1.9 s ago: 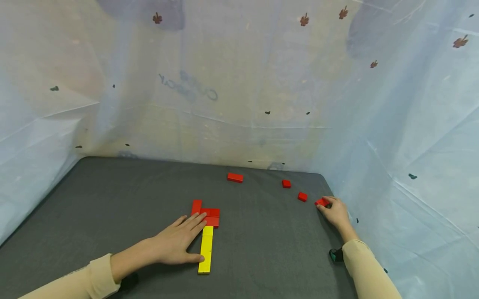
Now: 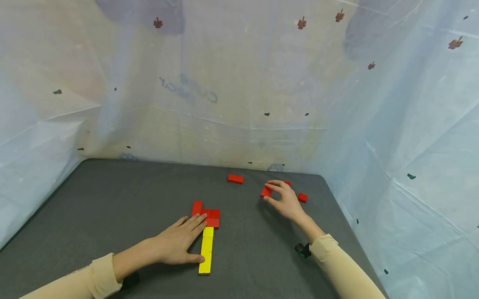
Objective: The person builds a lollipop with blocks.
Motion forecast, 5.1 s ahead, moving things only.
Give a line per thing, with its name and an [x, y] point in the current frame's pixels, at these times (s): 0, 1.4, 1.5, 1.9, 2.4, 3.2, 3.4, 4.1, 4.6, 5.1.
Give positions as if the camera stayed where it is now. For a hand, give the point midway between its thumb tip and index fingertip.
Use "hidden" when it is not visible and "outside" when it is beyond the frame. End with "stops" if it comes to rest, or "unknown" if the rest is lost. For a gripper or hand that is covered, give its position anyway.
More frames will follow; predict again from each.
long red block: [266, 192] [227, 210] stops
small square red block: [302, 198] [302, 198] [302, 198] [302, 198] [302, 198] [302, 198] [302, 198] [302, 198] [301, 197] [291, 193]
right hand: [262, 192] [221, 211] [220, 212] [218, 213] [218, 213] [256, 192] [272, 191] [302, 196] [301, 197] [290, 193]

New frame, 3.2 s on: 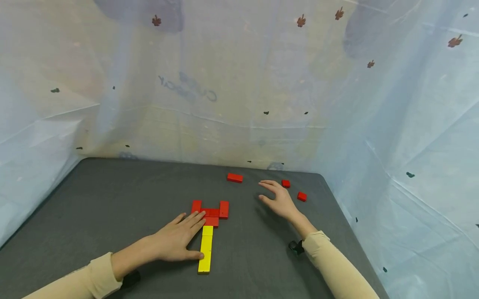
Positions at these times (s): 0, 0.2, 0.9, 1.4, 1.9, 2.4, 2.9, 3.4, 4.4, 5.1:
small square red block: [302, 196] [302, 196] [302, 196] [301, 195] [290, 191] [269, 188] [245, 187] [224, 193] [207, 202] [205, 204]
right hand: [256, 191] [271, 189] [302, 195] [301, 196] [290, 192] [268, 189] [244, 188] [222, 194] [205, 202] [203, 205]

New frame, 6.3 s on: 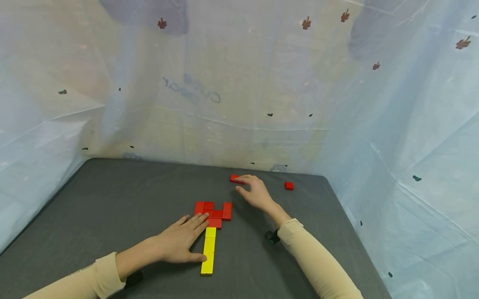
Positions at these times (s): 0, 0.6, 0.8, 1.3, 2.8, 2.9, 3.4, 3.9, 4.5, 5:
small square red block: [289, 185] [289, 185] [289, 185] [289, 185] [282, 190] [278, 189] [256, 190] [234, 196] [219, 203] [218, 205]
right hand: [232, 184] [269, 178] [278, 178] [289, 184] [280, 191] [276, 191] [254, 193] [231, 198] [216, 206] [215, 207]

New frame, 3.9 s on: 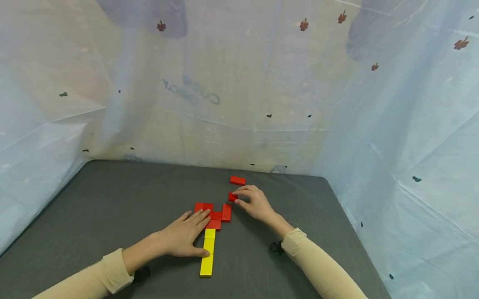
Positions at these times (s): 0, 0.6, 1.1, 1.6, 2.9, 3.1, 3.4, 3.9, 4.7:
small square red block: [233, 197] [218, 204] stops
right hand: [231, 200] [216, 207] [215, 208] [214, 209] [221, 208] [221, 207] [224, 198] [235, 183] [236, 182]

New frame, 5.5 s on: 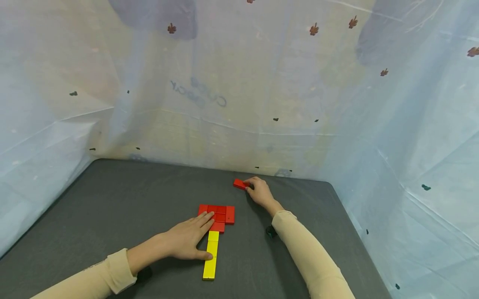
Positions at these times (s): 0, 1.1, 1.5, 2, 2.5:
long red block: [241, 184] [228, 188] [220, 194] [217, 200] hidden
right hand: [241, 185] [229, 190] [222, 196] [218, 201] unknown

